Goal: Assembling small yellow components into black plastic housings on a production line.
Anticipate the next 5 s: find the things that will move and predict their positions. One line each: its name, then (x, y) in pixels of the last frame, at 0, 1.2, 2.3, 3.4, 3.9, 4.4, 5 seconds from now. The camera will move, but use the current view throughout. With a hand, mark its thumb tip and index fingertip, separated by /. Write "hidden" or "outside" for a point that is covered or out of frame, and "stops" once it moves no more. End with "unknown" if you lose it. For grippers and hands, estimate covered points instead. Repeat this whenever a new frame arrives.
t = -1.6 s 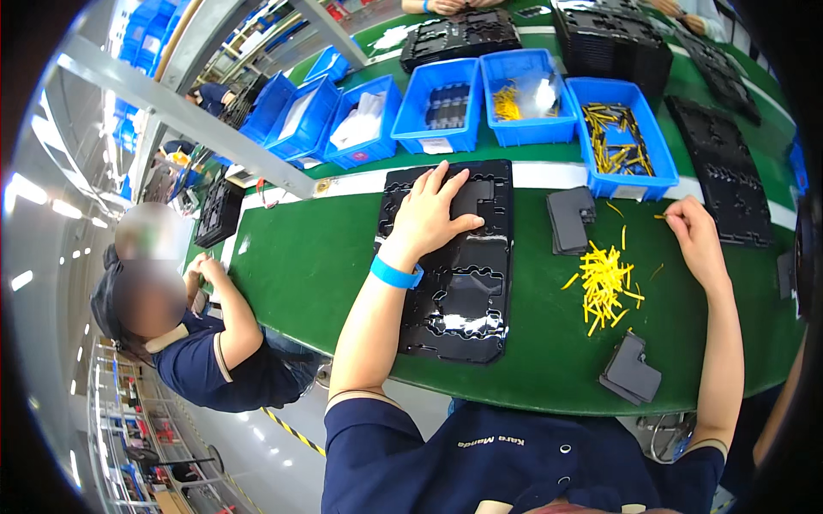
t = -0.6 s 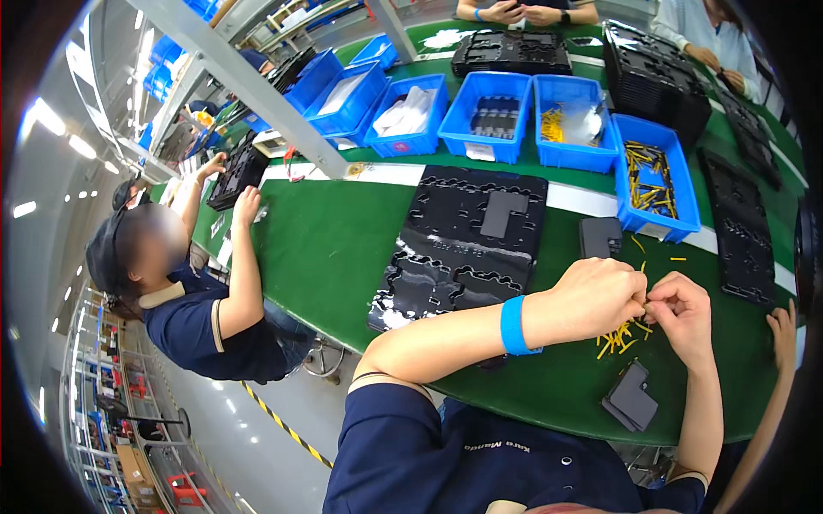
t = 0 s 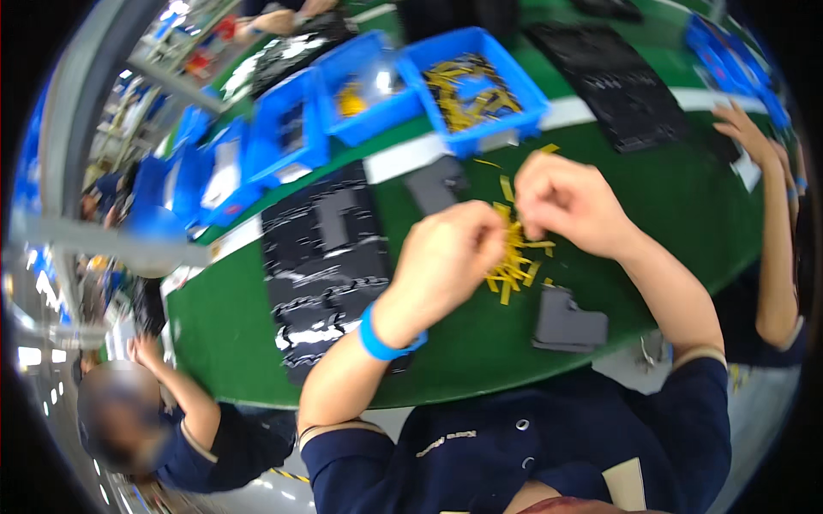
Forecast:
black L-shaped plastic housing: (567, 323) (572, 316) (517, 242) (514, 248) (338, 201) (290, 246) hidden
small yellow-backed black strip: (548, 149) (548, 149) (548, 149) (548, 149) (548, 149) (555, 160) (523, 203)
left hand: (494, 234)/(493, 228) (535, 326)/(552, 270) (504, 227)/(493, 216) (503, 225)/(502, 198) (314, 190)/(312, 147) (282, 226)/(280, 231) (344, 211)/(328, 210)
right hand: (525, 213)/(530, 211) (528, 197)/(523, 194) (520, 203)/(513, 202) (519, 199)/(522, 215) (569, 196)/(563, 182) (561, 162)/(563, 155) (532, 206)/(525, 197)

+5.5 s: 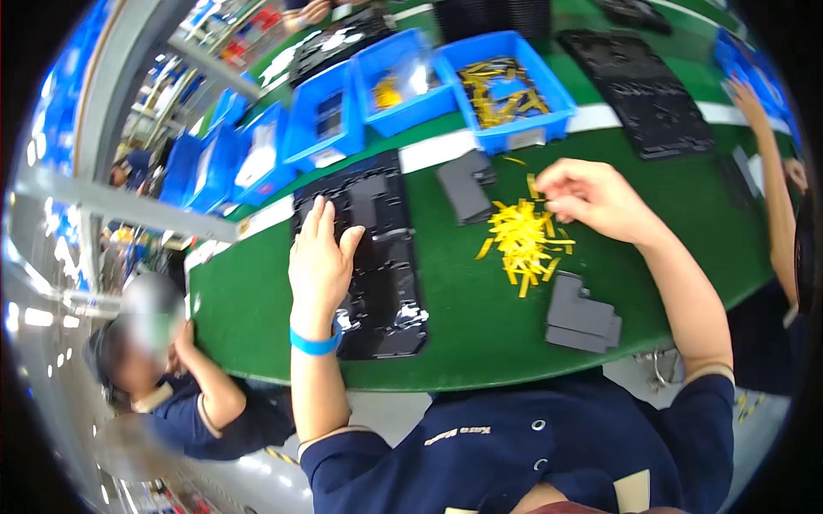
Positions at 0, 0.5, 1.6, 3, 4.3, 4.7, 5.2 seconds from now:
black L-shaped plastic housing: (577, 310) (577, 310) (526, 307) (522, 248) (463, 247) (320, 314) (329, 298)
small yellow-backed black strip: (540, 199) (538, 219) (568, 307) (520, 211) hidden hidden hidden
left hand: (356, 229)/(329, 206) (521, 223)/(516, 222) (513, 328)/(510, 251) (518, 235)/(507, 217) (446, 215)/(452, 184) (308, 303)/(298, 286) (324, 290)/(308, 275)
right hand: (552, 207)/(545, 197) (545, 222)/(544, 217) (569, 303)/(560, 303) (526, 211)/(524, 211) (515, 153)/(507, 136) (513, 135)/(479, 106) (525, 84)/(513, 73)

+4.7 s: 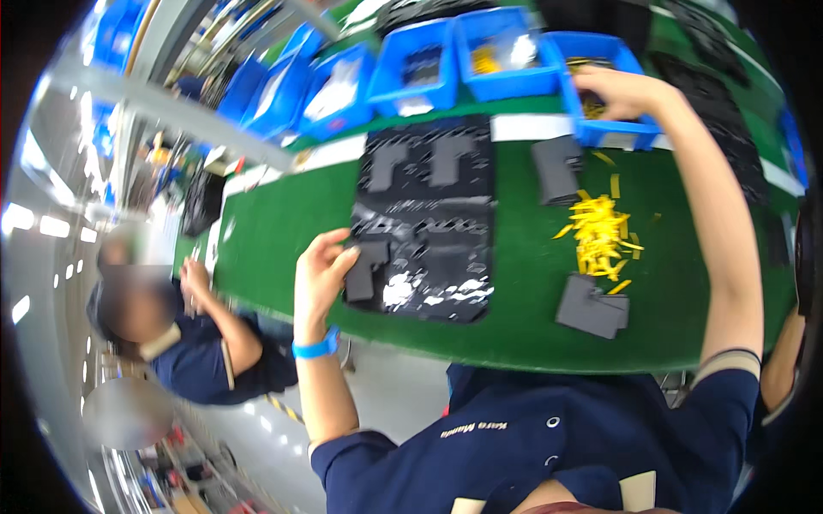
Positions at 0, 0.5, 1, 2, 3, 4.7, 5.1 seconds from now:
black L-shaped plastic housing: (365, 267) (377, 253) stops
black L-shaped plastic housing: (584, 310) (584, 310) (584, 310) (577, 231) (579, 239) (594, 236) (594, 234)
bunch of yellow and black strips: hidden (611, 76) (644, 175) (638, 186) stops
small yellow-backed black strip: hidden hidden hidden hidden (606, 222) (596, 198) (591, 194)
left hand: (354, 254)/(347, 234) (373, 243)/(359, 225) (550, 313)/(552, 235) (570, 206)/(564, 167) (583, 223)/(585, 226) (592, 225)/(580, 198) (592, 224)/(580, 184)
right hand: (593, 133)/(566, 98) (615, 89)/(606, 75) (648, 179)/(643, 168) (620, 167)/(622, 165) (615, 205)/(617, 201) (602, 205)/(601, 208) (602, 195)/(598, 206)

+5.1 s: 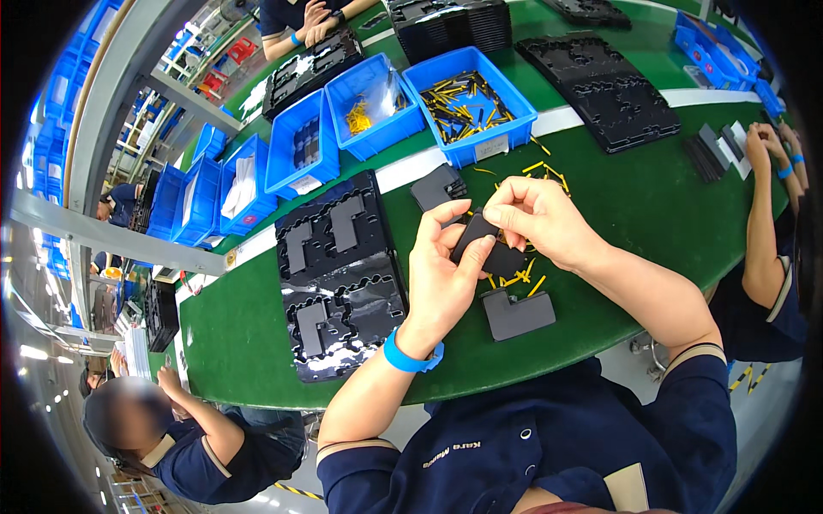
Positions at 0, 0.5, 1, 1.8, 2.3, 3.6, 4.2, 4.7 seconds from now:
black L-shaped plastic housing: (490, 249) (479, 256) (362, 318) (364, 313) stops
small yellow-backed black strip: hidden hidden (527, 201) (505, 194) (499, 249) hidden hidden (520, 222)
left hand: (489, 239)/(466, 206) (470, 238)/(461, 198) (351, 301)/(352, 280) (391, 272)/(377, 267) (493, 259)/(489, 257) (463, 252)/(461, 250) (514, 306)/(504, 273) (507, 328)/(492, 279)
right hand: (487, 210)/(489, 220) (495, 223)/(487, 218) (539, 205)/(538, 195) (526, 214)/(518, 208) (513, 251)/(510, 244) (502, 264)/(494, 259) (564, 217)/(564, 210) (527, 223)/(530, 214)

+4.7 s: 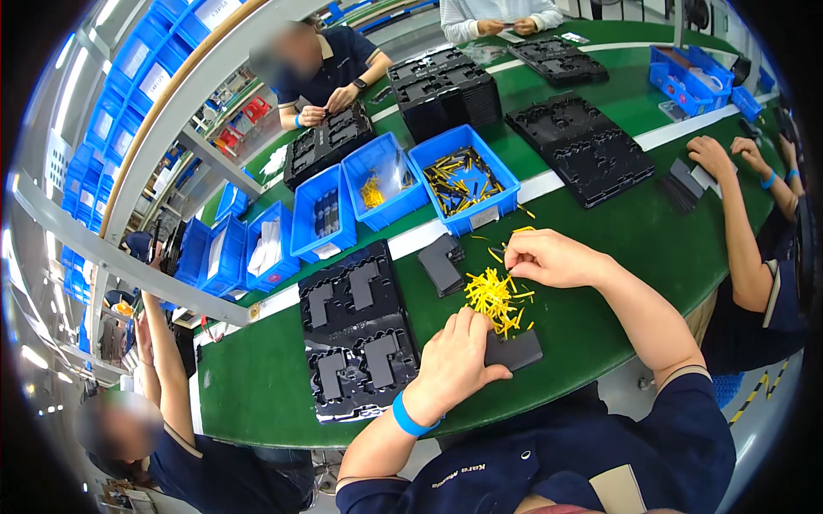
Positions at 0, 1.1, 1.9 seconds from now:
black L-shaped plastic housing: (513, 351) (487, 306) (483, 307)
small yellow-backed black strip: (509, 275) (472, 278) (476, 278)
left hand: (503, 366)/(487, 325) (485, 302)/(472, 281) (484, 299)/(469, 283)
right hand: (515, 275)/(517, 267) (485, 279)/(481, 279) (484, 280)/(484, 279)

